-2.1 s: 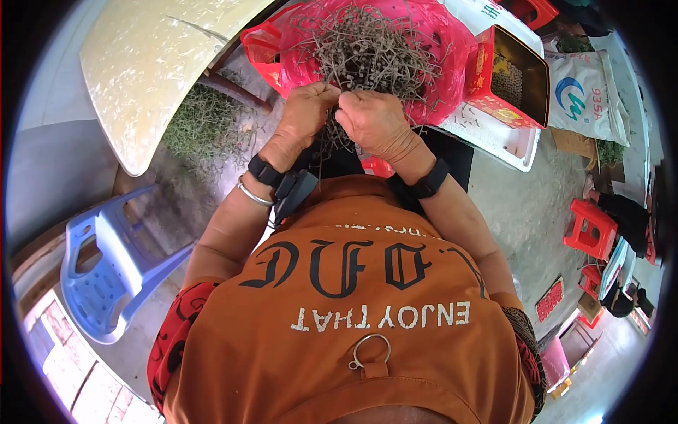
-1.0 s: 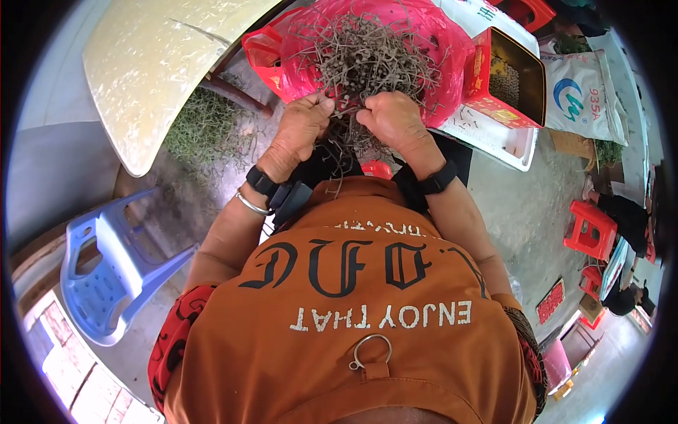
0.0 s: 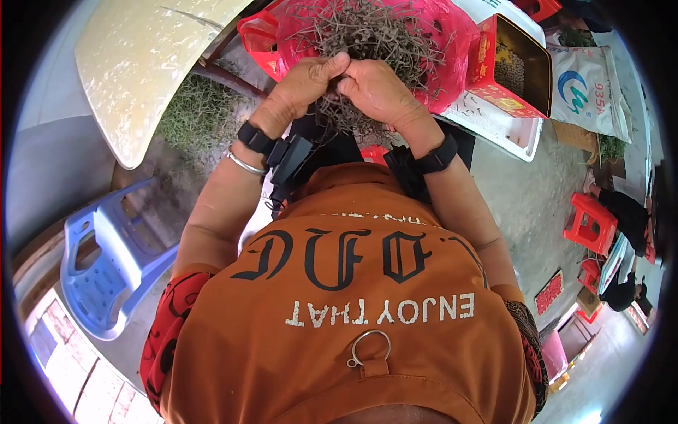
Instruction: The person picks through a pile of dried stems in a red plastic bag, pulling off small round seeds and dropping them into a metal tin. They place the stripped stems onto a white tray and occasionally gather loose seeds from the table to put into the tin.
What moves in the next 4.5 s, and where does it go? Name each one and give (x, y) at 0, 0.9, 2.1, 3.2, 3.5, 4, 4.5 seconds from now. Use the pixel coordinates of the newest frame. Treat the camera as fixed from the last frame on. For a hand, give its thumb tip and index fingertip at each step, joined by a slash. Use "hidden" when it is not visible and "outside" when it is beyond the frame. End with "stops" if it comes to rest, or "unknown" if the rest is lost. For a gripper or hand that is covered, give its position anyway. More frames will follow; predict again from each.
pile of dried stems: (371, 45) (355, 49) (355, 57) (338, 76) (338, 76) (364, 69) (352, 54)
left hand: (350, 59)/(353, 78) (317, 68)/(314, 77) (295, 68)/(297, 67) (268, 98)/(265, 97) (273, 95)/(252, 82) (361, 73)/(368, 40) (355, 31)/(343, 19)
right hand: (337, 85)/(340, 81) (392, 78)/(382, 78) (495, 134)/(499, 122) (515, 94)/(513, 90) (483, 95)/(480, 89) (509, 81)/(506, 78) (508, 89)/(503, 83)

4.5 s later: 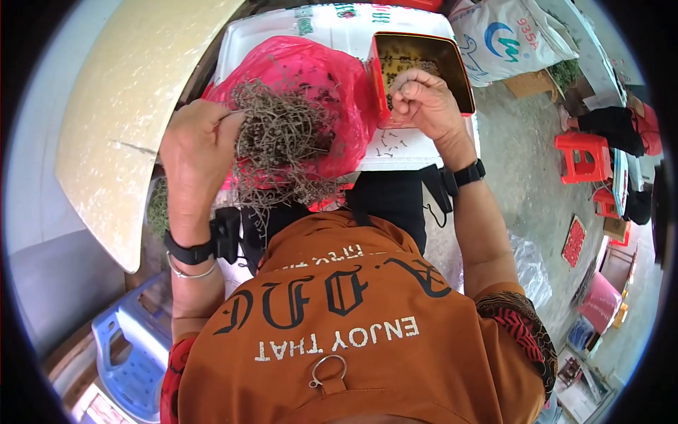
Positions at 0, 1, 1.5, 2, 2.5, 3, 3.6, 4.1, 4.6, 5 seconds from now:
pile of dried stems: (275, 129) (275, 129) (275, 129) (275, 129) (275, 129) (275, 129) (275, 129) (275, 129) (271, 118) (249, 78)
red plastic bag: (291, 110) (291, 110) (291, 110) (291, 110) (291, 110) (291, 110) (291, 110) (291, 110) (273, 108) (295, 121)
left hand: (238, 120)/(226, 113) (307, 179)/(305, 189) (304, 155)/(313, 158) (316, 170)/(317, 182) (315, 205)/(299, 202) (280, 199)/(276, 199) (395, 27)/(416, 32) (253, 147)/(225, 106) (247, 133)/(230, 107) (217, 89)/(205, 66)
right hand: (405, 86)/(399, 83) (321, 184)/(326, 177) (317, 162)/(318, 158) (316, 179)/(322, 169) (350, 148)/(354, 145) (424, 68)/(421, 68) (442, 79)/(444, 72) (349, 122)/(351, 109) (354, 171)/(341, 146) (360, 167)/(341, 151)

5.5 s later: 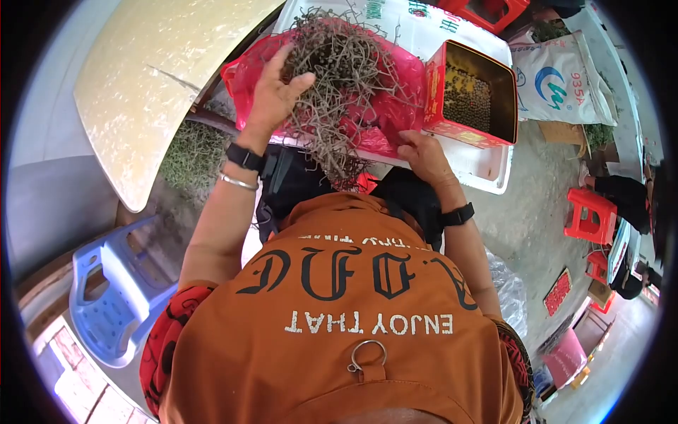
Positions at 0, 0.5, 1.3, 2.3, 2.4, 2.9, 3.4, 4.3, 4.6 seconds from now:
pile of dried stems: (337, 69) (329, 69) (330, 79) (322, 75) stops
red plastic bag: (334, 95) (331, 93) (321, 88) stops
small bunch of dried stems: hidden hidden (272, 160) (259, 173) (261, 169) (261, 169) (277, 154) (291, 159) (292, 156)
left hand: (312, 77)/(293, 54) (301, 138)/(304, 131) (241, 180)/(246, 180) (250, 229)/(251, 226) (251, 229)/(251, 226) (252, 144)/(239, 123) (255, 155)/(257, 141) (281, 146)/(291, 134) (285, 142)/(296, 134)
right hand: (402, 149)/(399, 134) (387, 140)/(394, 140) (372, 109)/(369, 87) (371, 85)/(368, 73) (343, 96)/(337, 88) (306, 152)/(300, 150) (333, 169)/(328, 164) (310, 145)/(308, 139) (300, 157)/(314, 148)

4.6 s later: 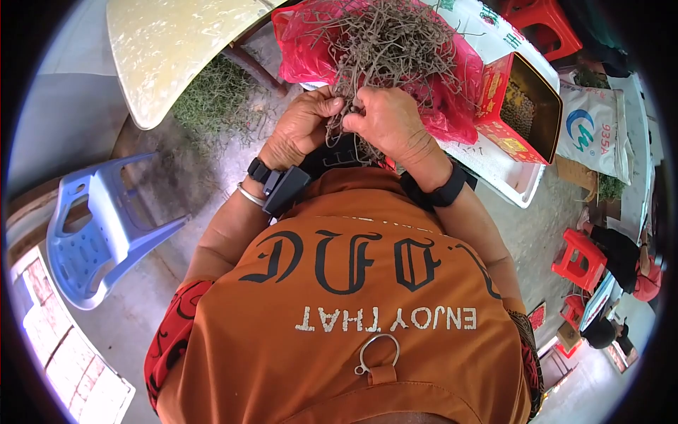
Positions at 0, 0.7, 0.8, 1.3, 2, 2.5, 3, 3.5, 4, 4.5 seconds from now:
small bunch of dried stems: (341, 112) (350, 110) (351, 110) (351, 121) (362, 99) (356, 99) (358, 105) (355, 100) (357, 104) (363, 109)
left hand: (339, 95)/(350, 93) (352, 95)/(355, 88) (353, 97)/(354, 91) (347, 100)/(353, 102) (368, 86)/(368, 83) (351, 66)/(356, 68) (357, 73)/(365, 80) (344, 64)/(361, 71) (346, 70)/(359, 78) (358, 76)/(368, 84)
right hand: (351, 115)/(366, 111) (353, 114)/(371, 105) (352, 115)/(370, 106) (366, 110)/(365, 110) (368, 100)/(375, 107) (401, 93)/(399, 94) (364, 103)/(381, 91) (369, 108)/(380, 101) (372, 96)/(377, 89) (369, 84)/(372, 79)

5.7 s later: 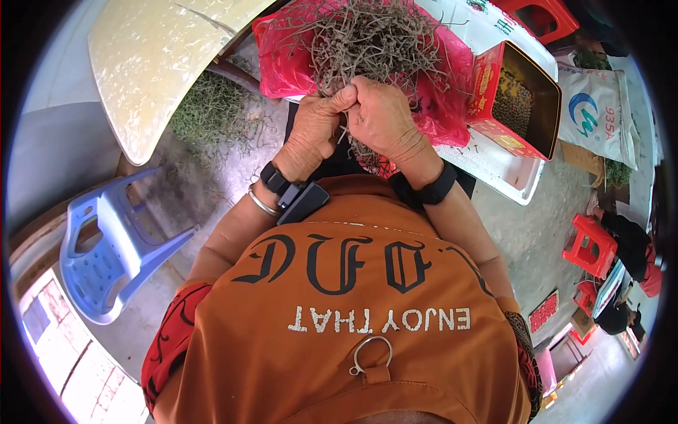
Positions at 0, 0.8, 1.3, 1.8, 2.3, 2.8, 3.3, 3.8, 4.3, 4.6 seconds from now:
small bunch of dried stems: (344, 119) (332, 98) (324, 115) (327, 118) (316, 112) (312, 121) (311, 119) (334, 112) (327, 106) (336, 115)
left hand: (350, 86)/(354, 85) (320, 66)/(325, 78) (300, 72)/(313, 91) (307, 81)/(310, 102) (286, 80)/(292, 104) (275, 79)/(287, 100) (275, 78)/(298, 98) (316, 91)/(328, 88) (331, 86)/(322, 67) (330, 122)/(333, 100)
right hand: (353, 97)/(359, 94) (357, 100)/(340, 88) (413, 90)/(411, 88) (346, 108)/(360, 106) (444, 78)/(441, 84) (389, 103)/(385, 100) (356, 113)/(364, 112) (377, 103)/(378, 107) (372, 133)/(379, 143) (378, 108)/(368, 106)

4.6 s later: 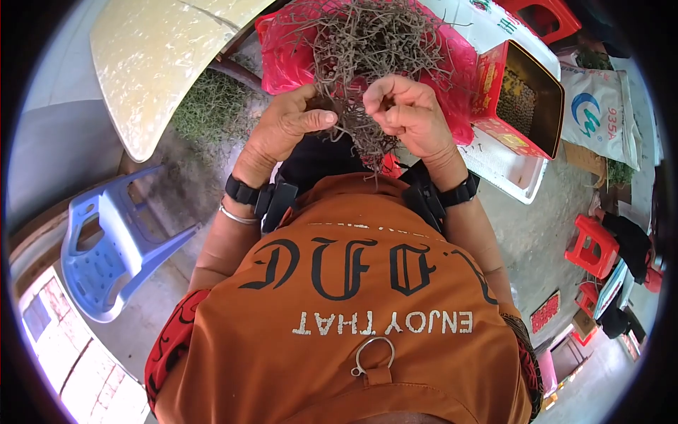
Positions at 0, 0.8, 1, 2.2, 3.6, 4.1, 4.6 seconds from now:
small bunch of dried stems: (341, 112) (339, 106) (349, 122) (330, 122) (350, 125) (345, 142) (331, 127)
left hand: (335, 120)/(338, 97) (334, 125)/(340, 106) (327, 108)/(345, 111) (323, 86)/(316, 93) (346, 113)/(340, 128) (348, 118)/(346, 130) (317, 104)/(313, 112)
right hand: (384, 106)/(374, 104) (336, 112)/(349, 102) (341, 104)/(355, 103) (356, 107)/(354, 117) (361, 121)/(373, 129) (347, 137)/(368, 126) (364, 113)/(372, 114)

